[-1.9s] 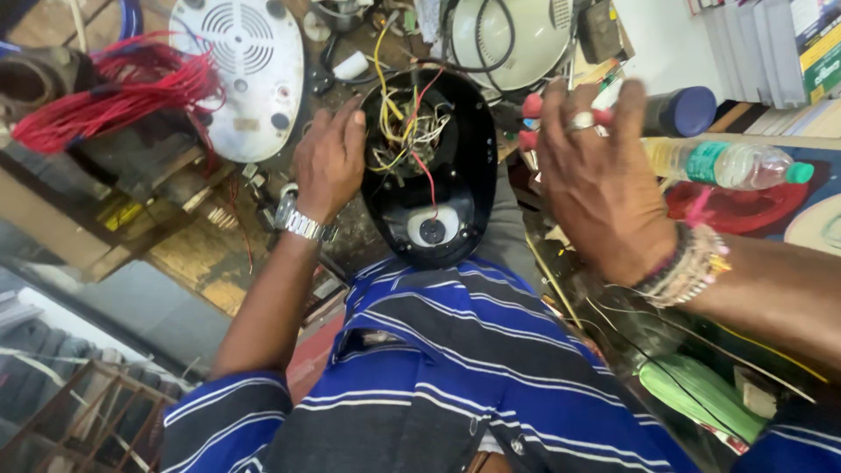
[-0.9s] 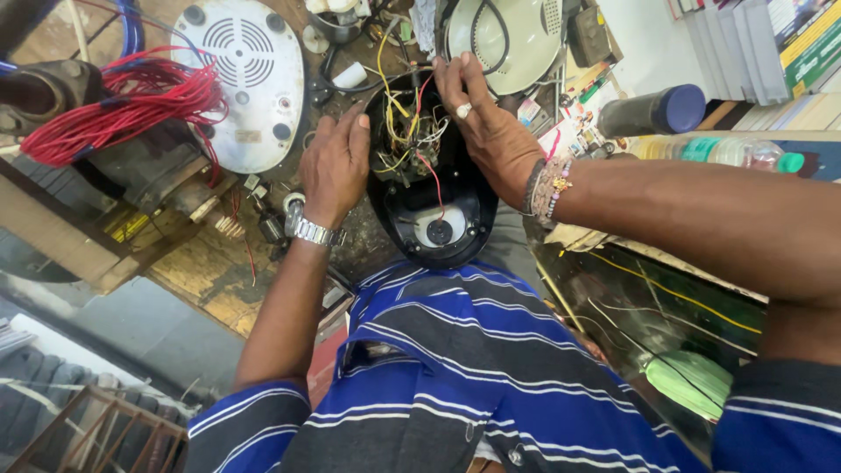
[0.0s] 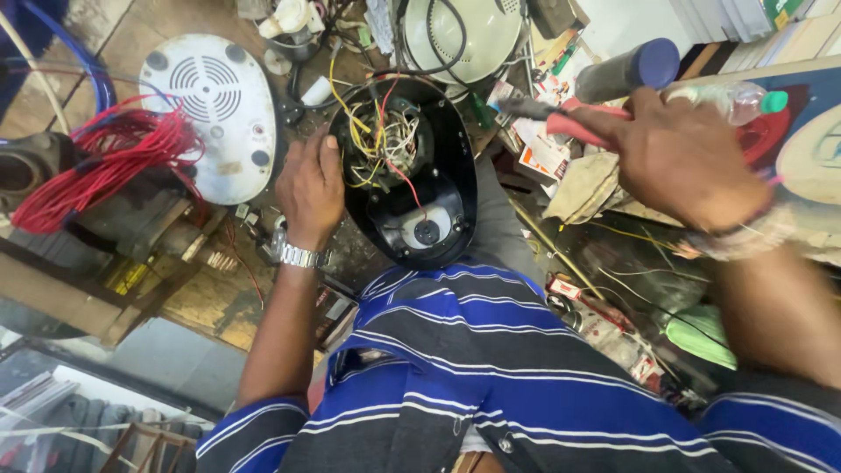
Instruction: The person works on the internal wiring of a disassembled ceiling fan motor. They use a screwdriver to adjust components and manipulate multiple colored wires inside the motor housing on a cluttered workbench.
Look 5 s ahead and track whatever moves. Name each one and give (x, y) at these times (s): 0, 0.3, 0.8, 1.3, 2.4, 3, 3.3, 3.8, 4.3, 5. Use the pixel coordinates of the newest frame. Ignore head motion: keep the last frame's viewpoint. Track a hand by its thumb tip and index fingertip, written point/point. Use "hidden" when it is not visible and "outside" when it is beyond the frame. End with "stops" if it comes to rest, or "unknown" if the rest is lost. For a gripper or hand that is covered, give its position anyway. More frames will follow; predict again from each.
orange-handled screwdriver: hidden hidden hidden hidden hidden hidden hidden hidden (496, 168) (497, 125)
left hand: (329, 141)/(324, 126) (323, 142)/(320, 127) (322, 140)/(315, 128) (325, 144)/(320, 128) (329, 148)/(322, 139) (328, 143)/(317, 139) (329, 139)/(316, 143) (325, 139)/(318, 130) (341, 158)/(316, 143) (340, 169)/(317, 149)
right hand: (624, 146)/(584, 116) (553, 143)/(556, 104) (470, 165)/(449, 144) (409, 167)/(395, 156) (427, 103)/(418, 94) (433, 94)/(428, 79) (465, 142)/(461, 135) (431, 196)/(416, 174) (495, 177)/(486, 163) (465, 126)/(477, 109)

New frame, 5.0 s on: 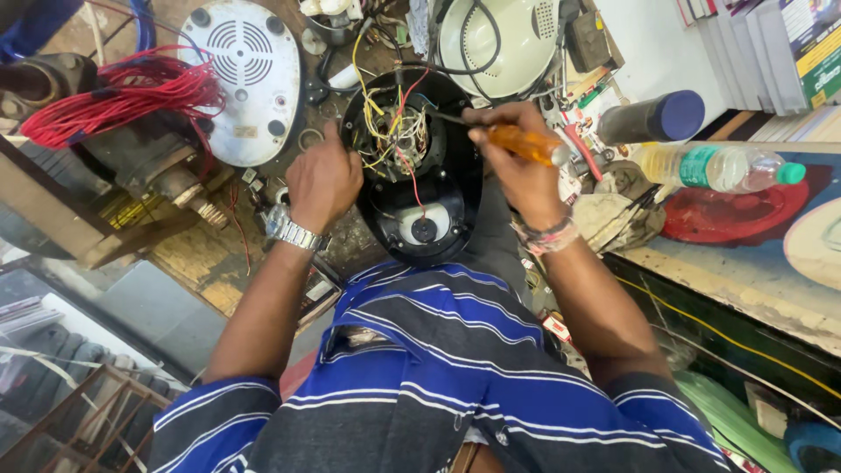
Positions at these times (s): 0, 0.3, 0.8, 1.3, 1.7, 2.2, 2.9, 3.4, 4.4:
orange-handled screwdriver: (506, 138) (500, 113) (477, 102) (470, 101) (470, 100) (471, 94) hidden hidden hidden
left hand: (350, 153)/(333, 130) (348, 153)/(333, 134) (346, 152)/(331, 134) (344, 152)/(331, 132) (344, 152)/(331, 131) (345, 151)/(331, 133) (346, 150)/(331, 135) (343, 145)/(330, 126) (347, 135)/(329, 118)
right hand: (475, 133)/(490, 118) (472, 122)/(491, 95) (457, 106)/(479, 80) (450, 106)/(473, 79) (450, 106)/(471, 81) (452, 105)/(477, 74) (464, 113)/(463, 93) (440, 101)/(464, 77) (442, 111)/(450, 82)

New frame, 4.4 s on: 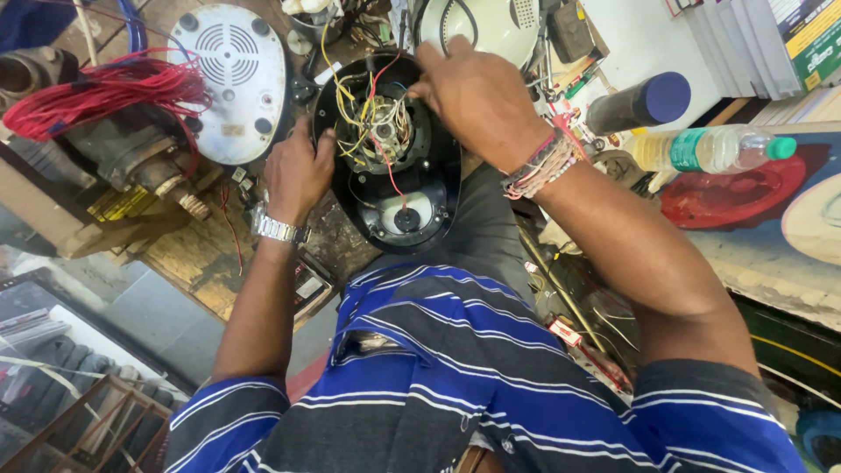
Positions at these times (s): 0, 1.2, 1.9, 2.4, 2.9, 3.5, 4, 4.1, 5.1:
orange-handled screwdriver: hidden (463, 117) hidden hidden hidden (459, 172) (459, 172) (459, 172) hidden
left hand: (329, 127)/(312, 113) (371, 300)/(368, 298) (403, 321)/(400, 320) (397, 301)/(396, 298) (373, 318)/(374, 314) (430, 299)/(420, 232) (427, 276)/(410, 219) (354, 197)/(325, 166) (297, 108)/(310, 94)
right hand: (417, 95)/(423, 65) (476, 137)/(481, 110) (524, 261)/(524, 255) (534, 275)/(534, 270) (525, 259)/(526, 253) (431, 304)/(419, 279) (480, 253)/(481, 246) (476, 194)/(482, 167) (426, 127)/(416, 111)

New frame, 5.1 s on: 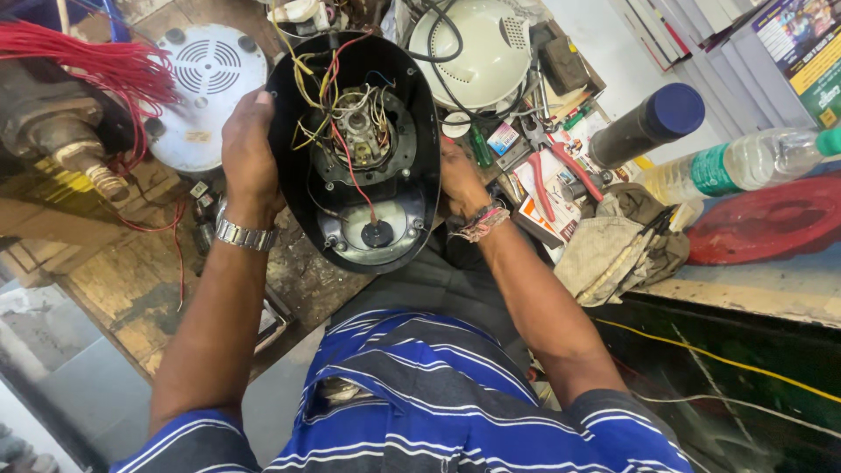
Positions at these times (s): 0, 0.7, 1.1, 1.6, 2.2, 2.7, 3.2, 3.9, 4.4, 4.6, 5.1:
black motor housing with wires: (355, 154) (346, 143) (347, 143) (345, 148) (344, 144) (365, 149) (363, 148) (362, 144) (359, 145) (359, 146) (368, 164)
left hand: (262, 98)/(282, 91) (255, 90)/(274, 97) (256, 91)/(275, 88) (252, 97)/(273, 84) (255, 91)/(277, 90) (268, 90)/(289, 86) (270, 83)/(270, 75) (270, 85)/(283, 78) (273, 80)/(295, 72) (273, 82)/(306, 79) (282, 116)/(322, 111)
right hand: (414, 152)/(404, 135) (412, 140)/(399, 135) (415, 138)/(400, 135) (422, 127)/(404, 125) (434, 95)/(416, 115) (429, 86)/(425, 84) (432, 84)/(426, 80) (430, 83)/(420, 83) (435, 89)/(425, 84) (439, 90)/(421, 112) (452, 112)/(445, 156)

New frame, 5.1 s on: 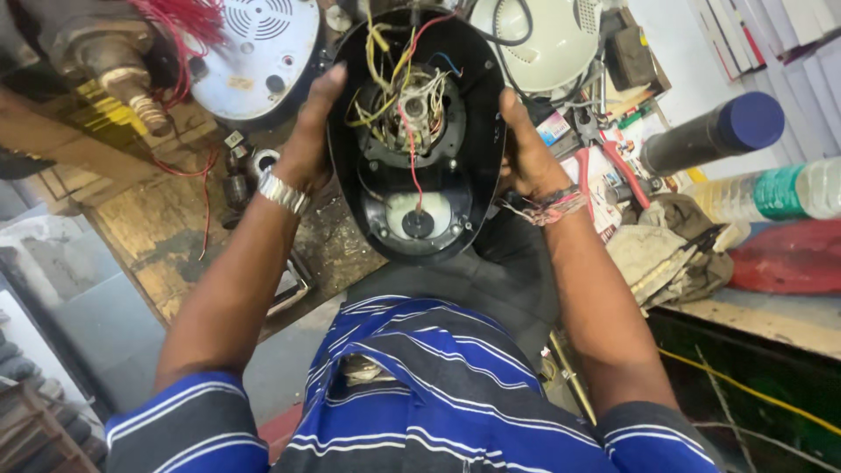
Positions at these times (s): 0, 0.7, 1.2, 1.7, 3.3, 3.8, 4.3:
black motor housing with wires: (417, 134) (417, 188) (409, 128) (405, 99) (378, 115) (382, 116) (398, 126)
left hand: (335, 70)/(373, 72) (338, 149)/(353, 97) (322, 62)/(361, 57) (318, 35)/(362, 32) (325, 50)/(307, 42) unknown
right hand: (512, 91)/(494, 138) (509, 169)/(471, 123) (505, 82)/(475, 119) (493, 47)/(475, 103) (443, 179)/(441, 165) (436, 175)/(471, 123) (436, 169)/(435, 149)

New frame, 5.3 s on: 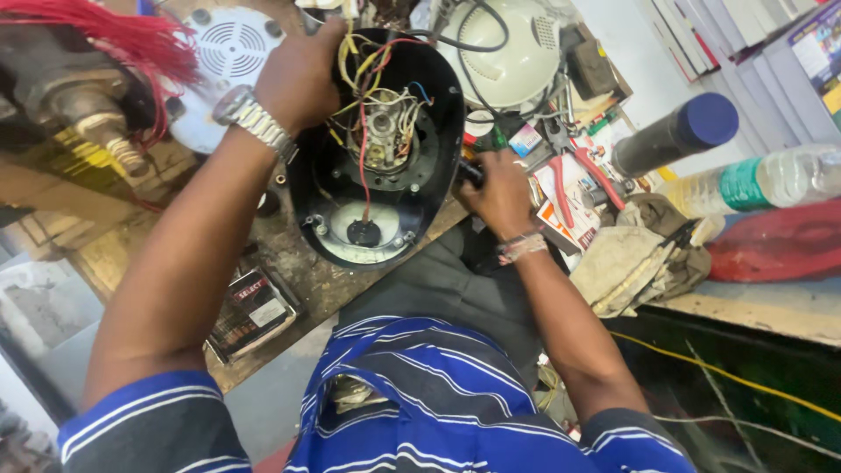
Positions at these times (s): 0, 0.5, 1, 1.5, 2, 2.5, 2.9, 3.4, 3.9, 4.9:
orange-handled screwdriver: (468, 152) (477, 144) (487, 136) (651, 21) (456, 44) (473, 37) (476, 36) (471, 32) (454, 33) (466, 4)
right hand: (467, 184)/(478, 161) (457, 175)/(460, 152) (491, 147)/(496, 124) (637, 52)/outside (457, 57)/outside (471, 48)/outside (473, 49)/outside (459, 44)/outside (436, 53)/outside (442, 34)/outside

